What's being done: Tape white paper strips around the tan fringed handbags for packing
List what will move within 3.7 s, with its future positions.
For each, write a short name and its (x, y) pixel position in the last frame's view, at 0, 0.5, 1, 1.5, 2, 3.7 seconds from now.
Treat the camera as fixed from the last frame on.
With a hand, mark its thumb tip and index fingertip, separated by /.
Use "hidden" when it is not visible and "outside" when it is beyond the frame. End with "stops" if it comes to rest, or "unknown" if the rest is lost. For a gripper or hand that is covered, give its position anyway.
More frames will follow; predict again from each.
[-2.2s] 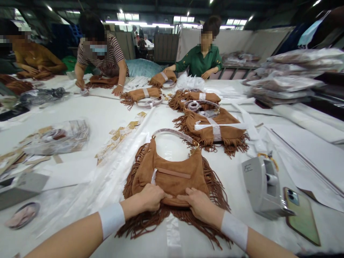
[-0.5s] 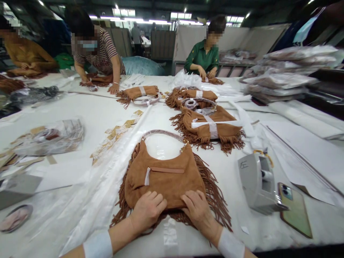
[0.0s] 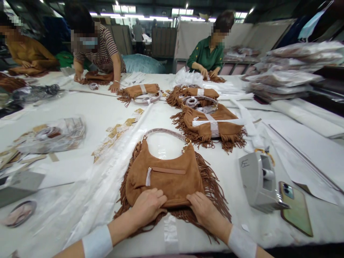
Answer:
left hand: (165, 207)/(163, 205) (169, 207)/(161, 205) (154, 199)/(150, 197) (151, 196)/(145, 198) (152, 187)/(148, 188) (165, 201)/(176, 190)
right hand: (194, 204)/(184, 199) (186, 203)/(188, 201) (183, 195)/(186, 197) (182, 194)/(185, 195) (181, 185)/(184, 191) (181, 182)/(182, 182)

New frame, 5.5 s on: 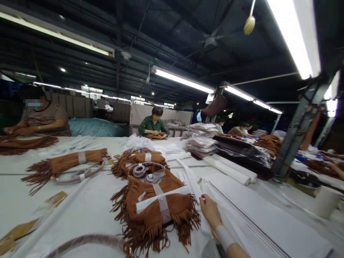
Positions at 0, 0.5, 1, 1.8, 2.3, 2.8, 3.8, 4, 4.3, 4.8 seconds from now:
folded white paper strip: (195, 185) (192, 182) (158, 225) outside outside hidden outside outside hidden outside
right hand: (202, 196)/(198, 197) (203, 196)/(201, 194) outside/(175, 252) outside outside outside outside unknown

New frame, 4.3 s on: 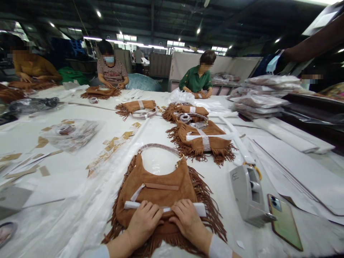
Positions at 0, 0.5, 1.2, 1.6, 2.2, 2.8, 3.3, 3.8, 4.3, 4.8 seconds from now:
tan fringed handbag: (158, 197) (159, 196) (160, 196) (158, 193) (159, 192) (155, 190) (154, 191) (154, 190) (155, 193) (157, 195)
folded white paper strip: (166, 209) (164, 206) (163, 201) (163, 200) (164, 198) (162, 198) (161, 197) (161, 197) (165, 199) (166, 205)
translucent white paper band: (158, 169) (158, 169) (158, 169) (158, 169) (158, 169) (162, 167) (159, 167) (160, 163) (159, 157) (161, 192)
left hand: (163, 220)/(162, 211) (162, 208)/(158, 204) (161, 199)/(159, 200) (160, 203)/(161, 197) (163, 211)/(165, 201) (164, 208)/(164, 202) (162, 208)/(164, 201) (162, 208)/(163, 201) (161, 208)/(163, 203) (160, 211)/(160, 209)
right hand: (172, 216)/(171, 212) (171, 204)/(172, 206) (167, 194)/(169, 199) (167, 192)/(168, 197) (168, 193)/(169, 198) (160, 164)/(163, 166) (158, 166)/(158, 163) (160, 159)/(160, 160) (159, 154)/(161, 157) (167, 208)/(158, 207)

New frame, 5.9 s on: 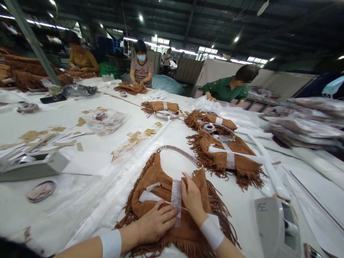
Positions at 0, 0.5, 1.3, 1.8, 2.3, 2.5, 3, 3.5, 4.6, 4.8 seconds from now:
tan fringed handbag: (171, 202) (170, 196) (171, 194) (169, 193) (169, 193) (170, 195) (171, 200) (171, 205) stops
left hand: (171, 226)/(176, 221) (170, 226)/(178, 215) (173, 220)/(175, 214) (172, 218)/(175, 214) (171, 220)/(176, 215) (170, 223)/(176, 215) (171, 243)/(177, 219) (164, 240)/(177, 222) stops
right hand: (183, 185)/(180, 180) (175, 170)/(173, 164) (169, 175)/(171, 178) (169, 174)/(170, 176) (171, 165)/(170, 159) (166, 169)/(168, 161) (173, 173)/(172, 166) outside/(170, 250) outside outside

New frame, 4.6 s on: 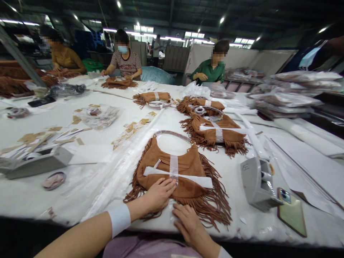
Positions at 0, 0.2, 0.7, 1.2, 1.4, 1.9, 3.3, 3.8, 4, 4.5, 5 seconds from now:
left hand: (170, 198)/(177, 186) (170, 198)/(177, 187) (169, 197)/(176, 186) (170, 197)/(177, 186) (169, 197)/(177, 186) (171, 197)/(177, 186) (172, 180)/(173, 171) (176, 194)/(178, 184) (176, 198)/(179, 184) (177, 198)/(180, 183) (174, 197)/(181, 185)
right hand: (178, 217)/(172, 213) (177, 213)/(173, 212) (183, 216)/(172, 203) (178, 214)/(165, 206) (177, 215)/(166, 208) (173, 201)/(166, 200) (177, 177)/(178, 180) (177, 176)/(178, 179) (177, 176)/(178, 179) (179, 177)/(178, 173) (222, 167)/(218, 169)

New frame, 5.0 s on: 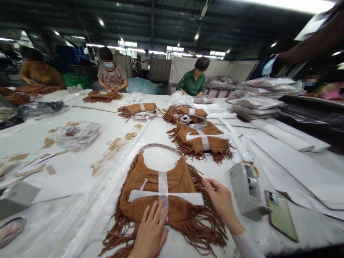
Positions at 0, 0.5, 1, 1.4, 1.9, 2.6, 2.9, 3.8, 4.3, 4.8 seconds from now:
translucent white paper band: (163, 191) (160, 194) (160, 193) (159, 194) (163, 191) (161, 187) (161, 184) (162, 191) (160, 185) (160, 185)
small piece of clear tape: hidden (263, 202) (265, 207) (269, 224) (255, 228) (158, 195) (157, 196) (160, 192) hidden hidden
left hand: (160, 224)/(167, 208) (158, 224)/(167, 213) (159, 225)/(167, 213) (159, 226)/(166, 213) (160, 225)/(167, 209) (162, 225)/(164, 205) (162, 224)/(163, 205) (164, 225)/(164, 205) (158, 226)/(161, 207) (161, 231)/(165, 211)
right hand: (205, 181)/(203, 182) (265, 195)/(265, 203) (266, 200)/(266, 206) (272, 221)/(265, 224) (249, 224)/(247, 226) (161, 195)/(163, 197) (158, 195)/(162, 197) (159, 183)/(163, 178) (164, 197)/(154, 191) (161, 199)/(158, 185)

